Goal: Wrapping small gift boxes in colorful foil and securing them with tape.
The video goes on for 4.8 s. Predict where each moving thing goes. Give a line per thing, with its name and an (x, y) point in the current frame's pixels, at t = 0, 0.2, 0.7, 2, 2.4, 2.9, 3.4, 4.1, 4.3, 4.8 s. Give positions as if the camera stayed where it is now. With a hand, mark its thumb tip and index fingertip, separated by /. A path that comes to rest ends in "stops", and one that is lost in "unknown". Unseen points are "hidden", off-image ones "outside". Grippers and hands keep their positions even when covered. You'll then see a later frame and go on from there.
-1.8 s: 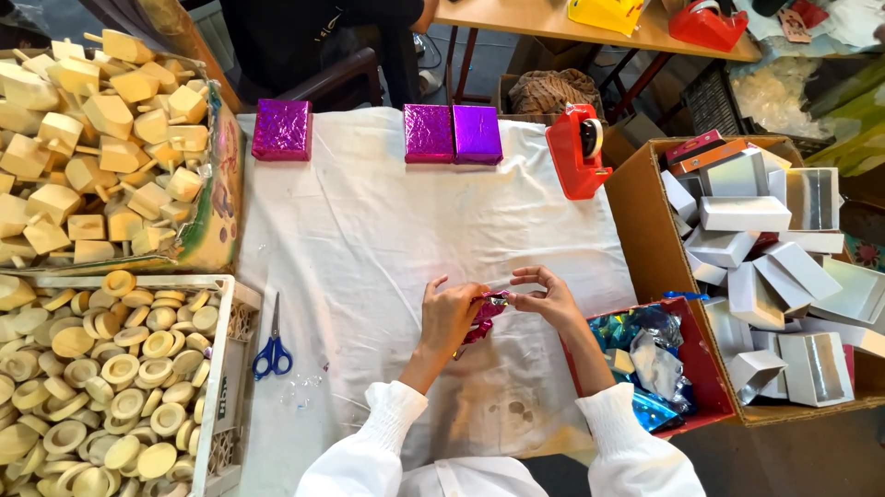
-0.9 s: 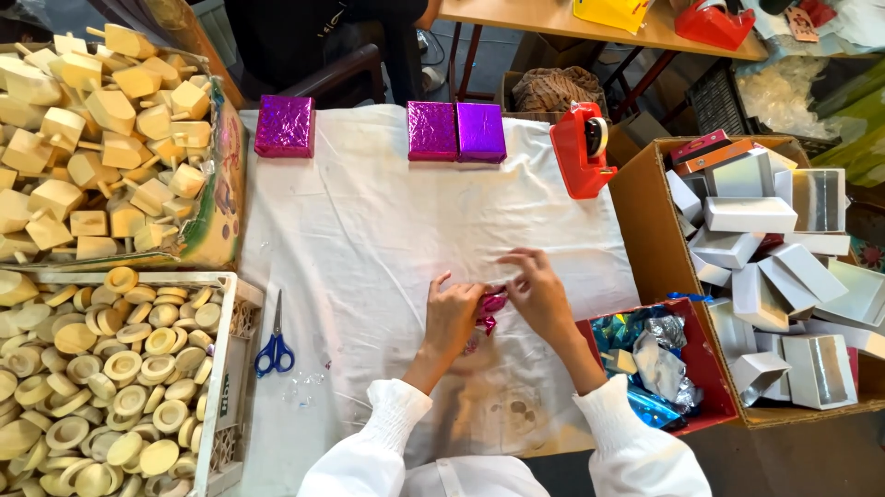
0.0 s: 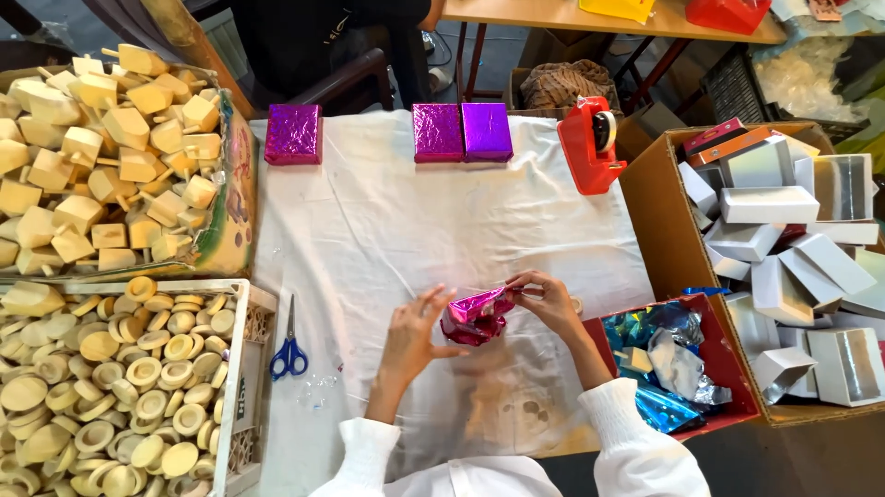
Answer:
left hand: (464, 352)/(447, 288) (476, 333)/(476, 285) (485, 303)/(485, 285) (472, 316)/(459, 286) (466, 301)/(459, 294) (494, 294)/(492, 285) (492, 288)/(487, 285) (489, 288)/(491, 283) (491, 301)/(497, 273) (486, 285)/(489, 279)
right hand: (510, 295)/(511, 290) (508, 296)/(510, 289) (493, 319)/(494, 289) (488, 304)/(491, 294) (495, 304)/(497, 290) (496, 302)/(500, 292) (498, 297)/(504, 294) (498, 301)/(501, 288) stops

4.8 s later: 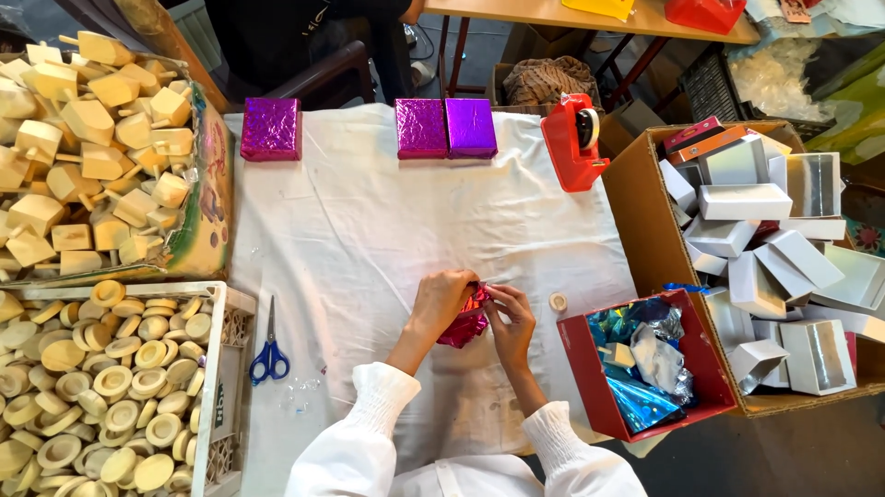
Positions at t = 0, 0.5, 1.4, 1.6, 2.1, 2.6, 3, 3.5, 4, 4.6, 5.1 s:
small gift box in crinkled magenta foil: (467, 318) (468, 320) (453, 319) (452, 318) (450, 316) (449, 313) (453, 314) (455, 317) (456, 316) (450, 311) (448, 309)
left hand: (474, 285)/(477, 278) (477, 290)/(477, 286) (439, 306)/(423, 279) (431, 300)/(432, 287) (356, 290)/(352, 278) (426, 286)/(424, 281) (428, 287)/(422, 273) (461, 290)/(455, 287) (467, 280)/(468, 274) (435, 301)/(419, 274) (435, 290)/(426, 288)
right hand: (486, 301)/(488, 287) (480, 297)/(487, 275) (478, 294)/(477, 290) (478, 290)/(480, 290) (479, 294)/(476, 289) (479, 294)/(474, 285) (475, 295)/(473, 285) (475, 295)/(472, 284) (470, 296)/(470, 283) stops

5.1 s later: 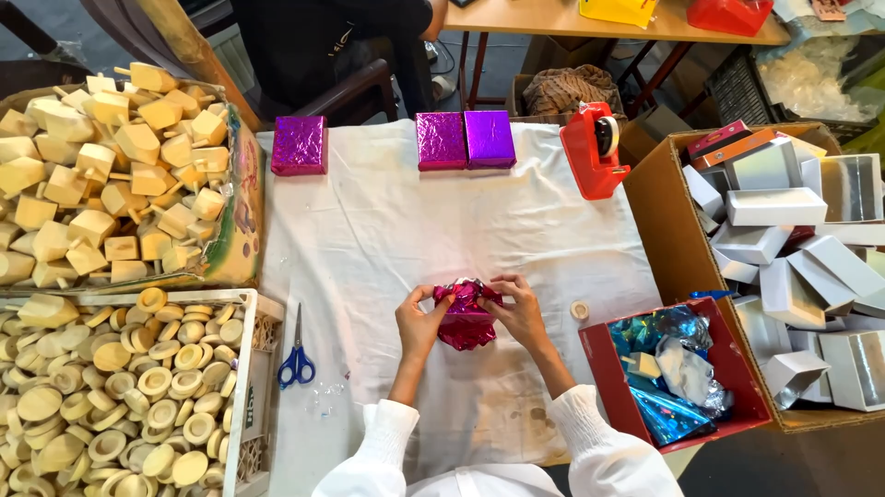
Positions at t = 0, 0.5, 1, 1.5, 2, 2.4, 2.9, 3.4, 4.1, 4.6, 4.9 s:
left hand: (451, 296)/(443, 294) (448, 301)/(434, 283) (444, 307)/(440, 284) (443, 298)/(432, 276) (453, 296)/(449, 292) (456, 292)/(447, 259) (455, 296)/(459, 286) (460, 307)/(457, 289) (455, 307)/(458, 291) (453, 313)/(457, 294) (455, 313)/(456, 305)

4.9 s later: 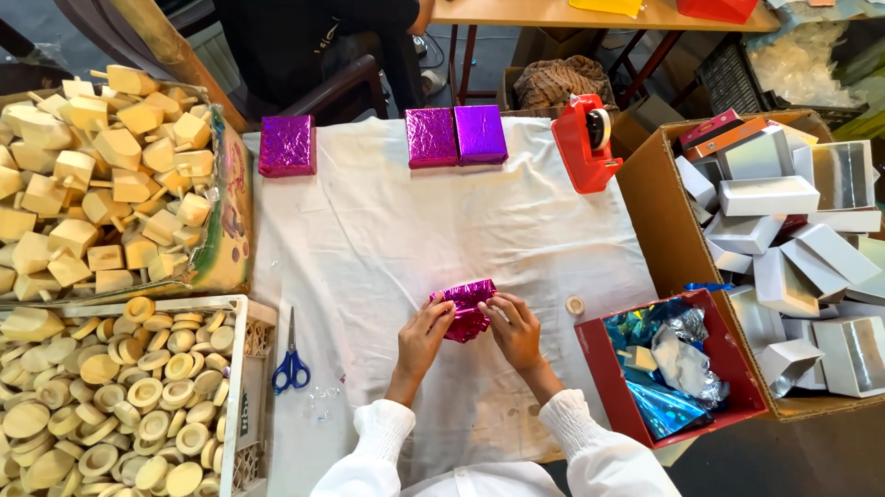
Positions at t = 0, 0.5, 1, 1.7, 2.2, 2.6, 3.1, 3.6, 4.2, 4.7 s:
left hand: (451, 315)/(452, 307) (455, 312)/(450, 304) (452, 298)/(423, 272) (452, 300)/(422, 280) (456, 300)/(425, 270) (455, 300)/(423, 278) (455, 309)/(425, 292) (457, 319)/(428, 300) stops
right hand: (488, 313)/(480, 301) (487, 312)/(479, 299) (485, 301)/(476, 289) (474, 294)/(484, 264) (473, 293)/(484, 263) (478, 295)/(492, 261) (626, 187)/(622, 188) (614, 165)/(625, 164) (614, 165)/(621, 171) (616, 154)/(618, 152)

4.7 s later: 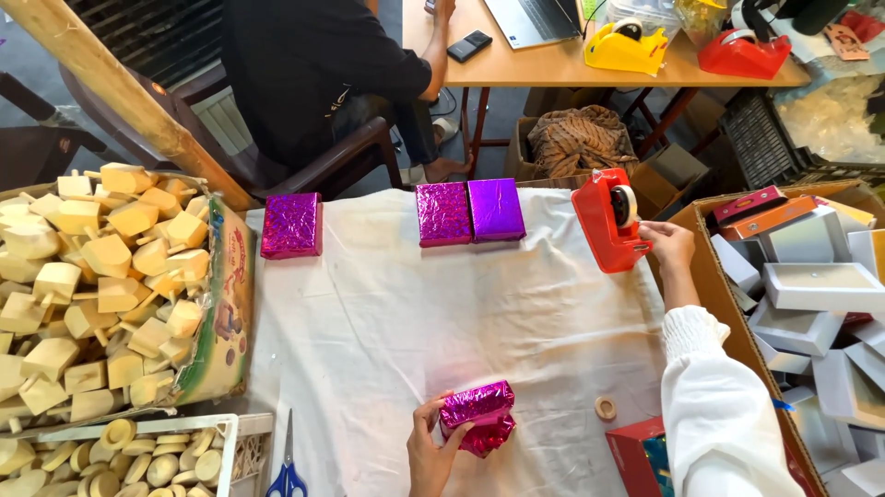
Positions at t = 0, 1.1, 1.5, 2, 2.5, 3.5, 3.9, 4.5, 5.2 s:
piece of clear adhesive tape: hidden (637, 252) (636, 262) (557, 368) (509, 441) (482, 406) (481, 407) hidden hidden
left hand: (469, 423)/(443, 401) (469, 421)/(442, 398) (466, 417)/(439, 395) (468, 411)/(440, 388) (469, 409)/(442, 387) (468, 411)/(442, 389) (470, 413)/(443, 390) (471, 411)/(443, 388) (476, 417)/(439, 375)
right hand: (643, 225)/(646, 221) (636, 253)/(645, 256) (618, 269)/(635, 268) (556, 364)/(567, 361) (507, 441)/(518, 439) (483, 407)/(496, 398) (487, 416)/(488, 406) (483, 421)/(469, 397) (481, 413)/(468, 388)

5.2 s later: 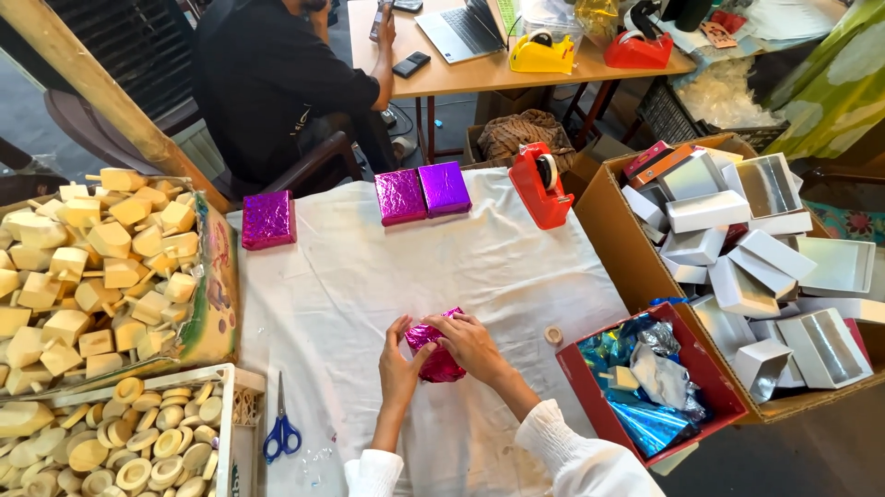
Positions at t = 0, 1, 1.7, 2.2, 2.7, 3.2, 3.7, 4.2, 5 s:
left hand: (436, 343)/(402, 315) (422, 328)/(422, 321) (424, 330)/(423, 326) (424, 331)/(421, 326) (418, 334)/(422, 325) (422, 324)/(418, 325) stops

